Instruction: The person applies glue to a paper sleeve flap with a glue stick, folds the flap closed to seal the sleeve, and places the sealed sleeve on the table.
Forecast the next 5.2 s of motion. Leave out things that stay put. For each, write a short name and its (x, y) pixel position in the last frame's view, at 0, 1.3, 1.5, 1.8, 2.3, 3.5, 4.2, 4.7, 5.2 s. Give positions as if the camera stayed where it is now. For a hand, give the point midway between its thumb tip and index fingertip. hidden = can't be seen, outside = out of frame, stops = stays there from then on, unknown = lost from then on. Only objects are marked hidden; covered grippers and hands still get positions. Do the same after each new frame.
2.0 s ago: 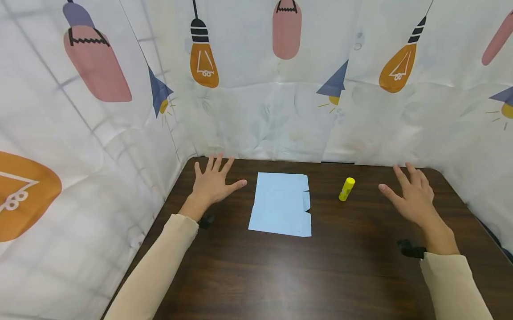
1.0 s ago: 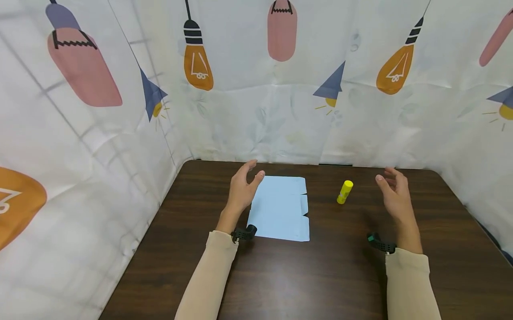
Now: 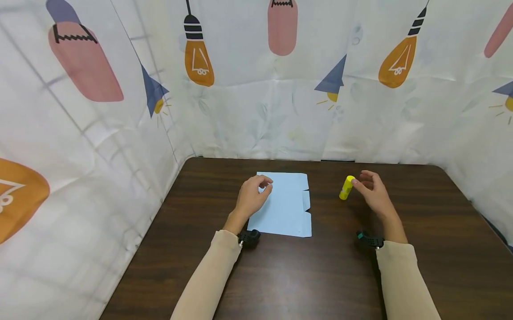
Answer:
yellow glue stick: (345, 189) (345, 188) (343, 186) (336, 184) (320, 183) (305, 196) (304, 197) stops
yellow glue stick cap: (350, 180) (349, 179) (348, 177) (336, 172) (317, 174) (297, 191) (294, 193) stops
left hand: (263, 185) (269, 195) (271, 195) (273, 193) (278, 185) (285, 191) (285, 195) stops
right hand: (354, 176) (337, 191) (335, 189) (328, 186) (315, 190) (303, 202) stops

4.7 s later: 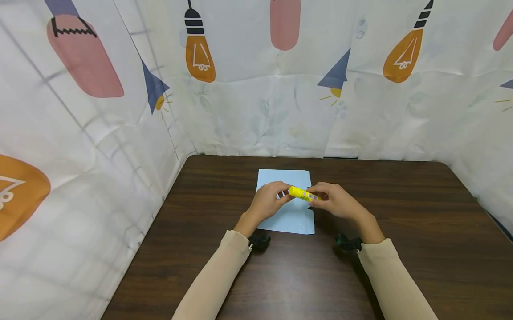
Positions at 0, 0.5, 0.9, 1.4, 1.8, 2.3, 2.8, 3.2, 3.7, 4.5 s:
yellow glue stick: (304, 195) (304, 194) (307, 194) (309, 192) (308, 191) (307, 189) (307, 188) (307, 188) (308, 188) (311, 187)
right hand: (300, 201) (302, 200) (303, 199) (304, 197) (304, 196) (303, 193) stops

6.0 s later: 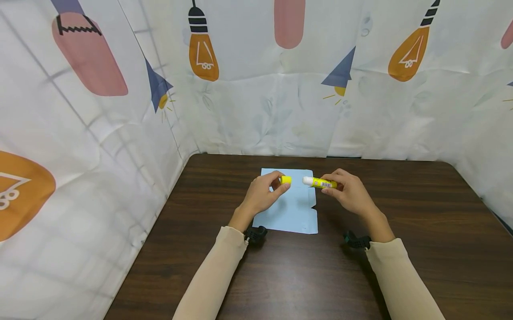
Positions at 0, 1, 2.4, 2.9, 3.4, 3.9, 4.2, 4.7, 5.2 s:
yellow glue stick cap: (286, 180) (277, 179) (252, 173) (248, 177) (249, 184) stops
left hand: (281, 183) (273, 181) (246, 174) (241, 179) (241, 186) (240, 188) (240, 184) (256, 172) (275, 171)

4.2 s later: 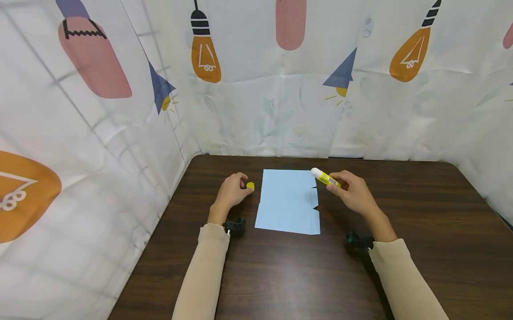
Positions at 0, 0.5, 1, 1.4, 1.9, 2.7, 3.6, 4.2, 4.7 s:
yellow glue stick: (325, 179) (323, 176) (323, 175) (318, 176) (313, 182) (309, 185) stops
left hand: (242, 184) (258, 173) (277, 172) (285, 176) (294, 184) stops
right hand: (321, 184) (319, 182) (319, 180) (313, 182) (308, 187) stops

